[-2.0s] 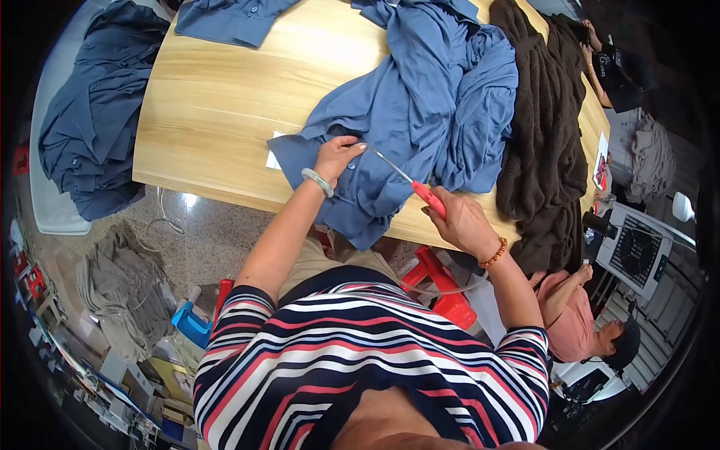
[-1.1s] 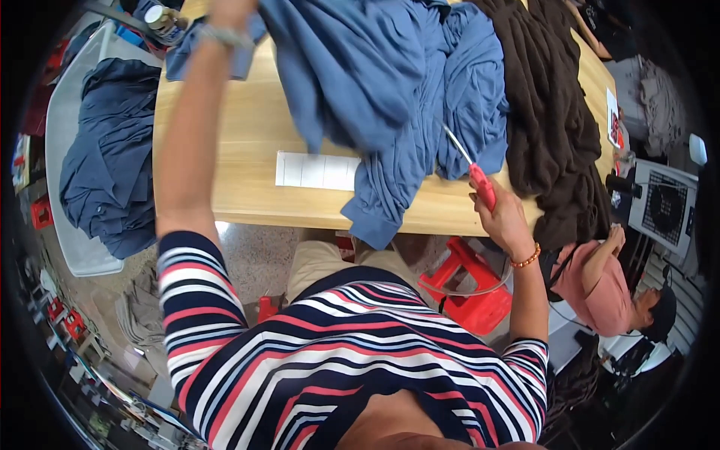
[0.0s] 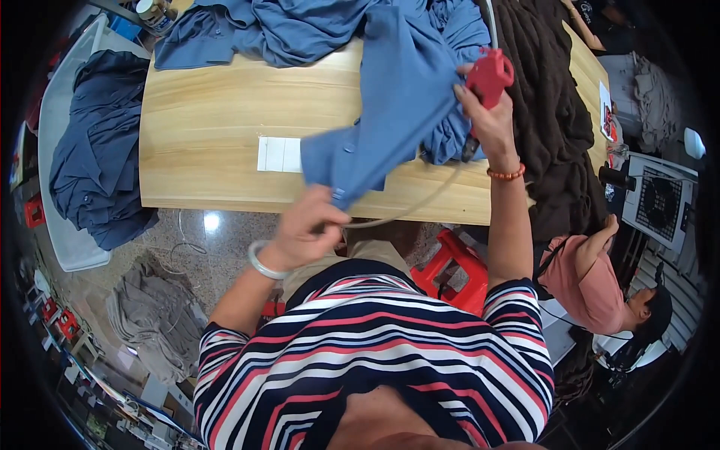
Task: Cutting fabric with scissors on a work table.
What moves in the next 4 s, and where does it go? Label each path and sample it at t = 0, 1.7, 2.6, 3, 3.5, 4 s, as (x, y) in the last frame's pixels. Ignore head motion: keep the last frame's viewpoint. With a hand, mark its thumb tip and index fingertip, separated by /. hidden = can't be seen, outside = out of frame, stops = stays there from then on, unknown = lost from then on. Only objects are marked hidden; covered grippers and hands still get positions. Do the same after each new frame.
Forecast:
red air blow gun: (488, 77) (495, 168) (460, 176) (430, 173) (376, 150) (336, 125)
blue button shirt: (388, 107) (346, 92) (309, 84) (294, 78) (275, 80) (254, 80)
left hand: (332, 217)/(338, 216) (225, 157)/(229, 145) (225, 111)/(217, 102) (247, 123)/(250, 99) (225, 139)/(220, 137) (253, 104)/(260, 104)
right hand: (457, 87)/(459, 70) (485, 177)/(487, 165) (456, 187)/(458, 176) (432, 187)/(433, 175) (386, 162)/(387, 152) (341, 139)/(351, 126)

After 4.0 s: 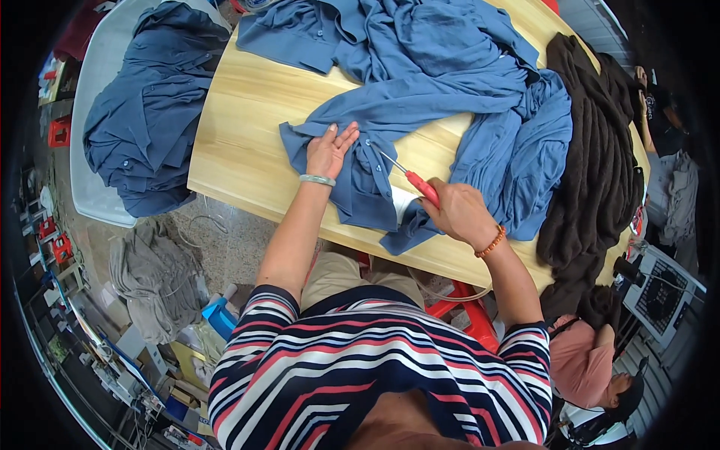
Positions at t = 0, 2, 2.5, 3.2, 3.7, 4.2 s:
red air blow gun: (420, 184) (496, 255) (503, 270) (479, 267) (464, 264) (478, 256)
blue button shirt: (366, 124) (480, 95) stops
blue button shirt: (478, 163) (478, 163) (477, 161) (437, 175) (431, 174) (418, 159)
left hand: (333, 124)/(340, 125) (412, 189)/(415, 168) (425, 170)/(433, 158) (419, 229)/(429, 209) (423, 229)/(433, 206) (410, 163)/(397, 150)
right hand: (421, 200)/(432, 189) (487, 262)/(495, 257) (497, 279)/(502, 272) (479, 278)/(483, 272) (464, 282)/(471, 277) (477, 267)/(482, 260)

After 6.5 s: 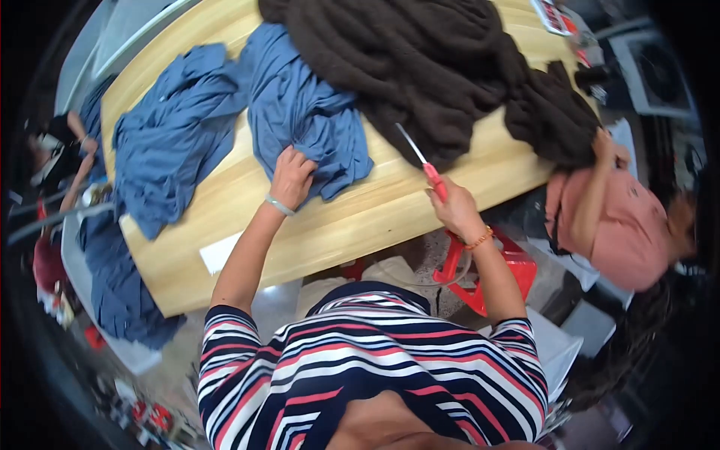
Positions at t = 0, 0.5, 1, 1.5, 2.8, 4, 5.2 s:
red air blow gun: (433, 178) (409, 179) (375, 199) (323, 201) (307, 199) (291, 159) (365, 115)
blue button shirt: (281, 112) (253, 165) (232, 171) (222, 177) (220, 186) (231, 158) (156, 166)
blue button shirt: (328, 135) (328, 135) (328, 135) (328, 135) (328, 135) (328, 135) (313, 130)
left hand: (307, 181)/(314, 161) (252, 240)/(250, 234) (217, 202)/(215, 193) (261, 194)/(253, 185) (247, 197)/(242, 184) (254, 200)/(245, 176) (297, 191)/(291, 176)
right hand: (428, 191)/(432, 182) (412, 191)/(414, 180) (378, 211)/(379, 199) (333, 210)/(337, 200) (318, 207)/(322, 197) (298, 181)/(300, 159) (349, 143)/(353, 137)

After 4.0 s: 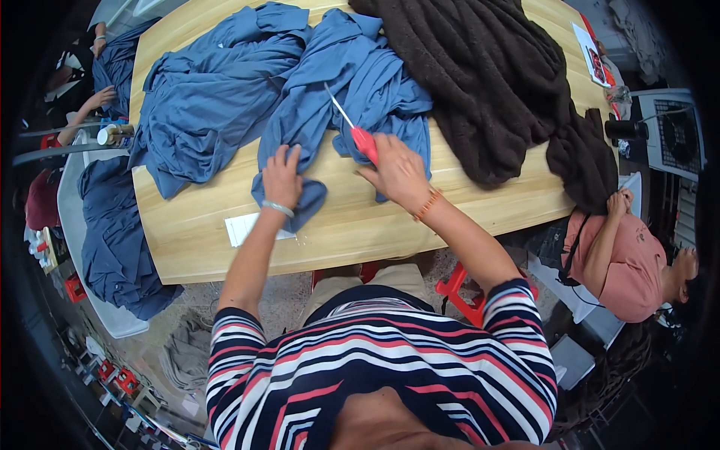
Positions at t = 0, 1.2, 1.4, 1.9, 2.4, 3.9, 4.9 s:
red air blow gun: (363, 142) (448, 120) (449, 98) (450, 146) (430, 228) (400, 187) (468, 209)
blue button shirt: (298, 124) (232, 104) (232, 104) (232, 104) (232, 104) (232, 104) hidden
blue button shirt: (388, 107) (391, 119) (391, 124) (372, 142) (374, 144) (362, 149) (337, 80)
left hand: (300, 175)/(296, 148) (354, 175)/(350, 159) (371, 167)/(366, 151) (377, 222)/(367, 205) (372, 187)/(374, 168) (319, 149)/(327, 154) (219, 86)/(209, 87)
right hand: (365, 166)/(374, 145) (427, 142)/(430, 137) (427, 124)/(430, 121) (439, 160)/(446, 147) (439, 237)/(446, 227) (408, 198)/(416, 189) (468, 222)/(474, 215)

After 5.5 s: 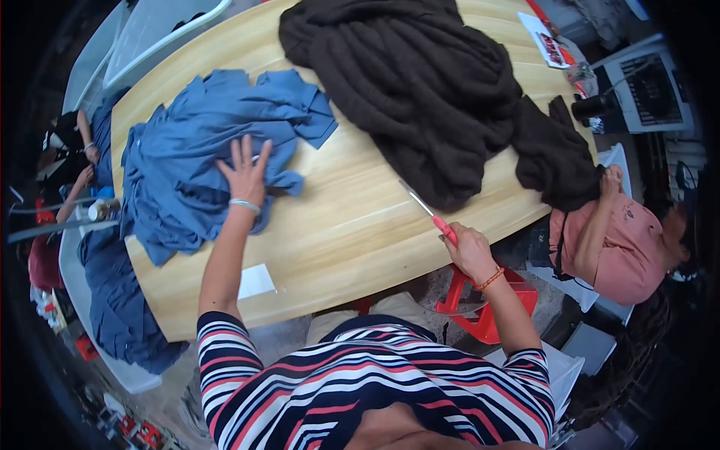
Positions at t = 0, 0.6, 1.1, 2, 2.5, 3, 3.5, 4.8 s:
red air blow gun: (443, 227) (469, 246) (518, 201) (439, 134) (462, 148) (477, 169) (492, 233) (471, 200)
blue button shirt: (219, 146) (191, 127) (178, 124) stops
pile of dark brown knit cardigans: (414, 90) (414, 90) (414, 90) (396, 103) (387, 122) (412, 110) (373, 139) (361, 131)
left hand: (261, 176)/(269, 143) (222, 121)/(227, 101) (364, 78)/(357, 40) (347, 127)/(349, 99) (377, 138)/(380, 121) (443, 122)/(443, 115) (423, 168)/(423, 154) (406, 122)/(394, 114)
right hand: (445, 236)/(450, 230) (456, 250)/(462, 256) (500, 206)/(496, 209) (430, 154)/(444, 158) (448, 165)/(462, 168) (465, 184)/(470, 191) (481, 237)/(492, 228) (470, 214)/(476, 205)

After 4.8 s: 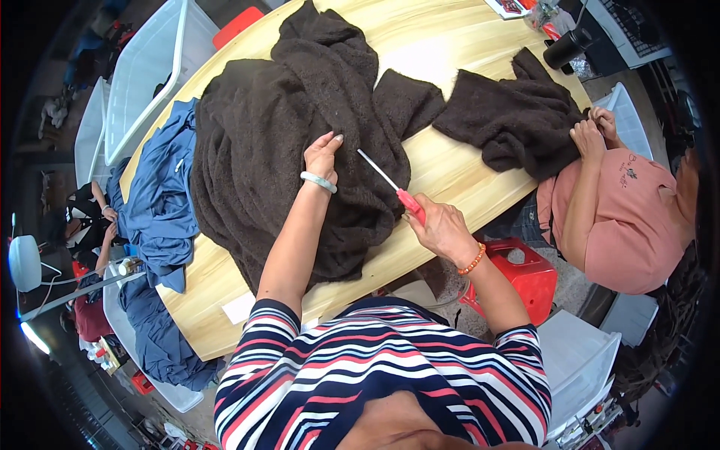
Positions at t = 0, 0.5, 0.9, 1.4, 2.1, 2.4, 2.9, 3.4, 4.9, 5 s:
red air blow gun: (409, 202) (408, 177) (394, 162) (482, 157) (364, 201) (455, 149) (450, 185) (472, 207) (446, 183) (450, 196)
pile of dark brown knit cardigans: (295, 163) (299, 154) (300, 151) (308, 163) (309, 171) (309, 165) (322, 164) (321, 152) (331, 125) (323, 132)
left hand: (340, 137)/(332, 131) (332, 117)/(325, 114) (336, 125)/(333, 124) (440, 205)/(447, 188) (305, 238)/(293, 223) (354, 195)/(324, 156) (291, 109)/(310, 77) (405, 152)/(400, 125) (422, 176)/(434, 164) (421, 178)/(433, 166)
right hand: (410, 217)/(417, 205) (409, 191)/(418, 183) (398, 178)/(406, 167) (468, 168)/(473, 162) (357, 225)/(355, 207) (432, 172)/(432, 155) (437, 205)/(435, 186) (458, 216)/(458, 217) (445, 200)/(454, 205) (448, 210)/(456, 213)

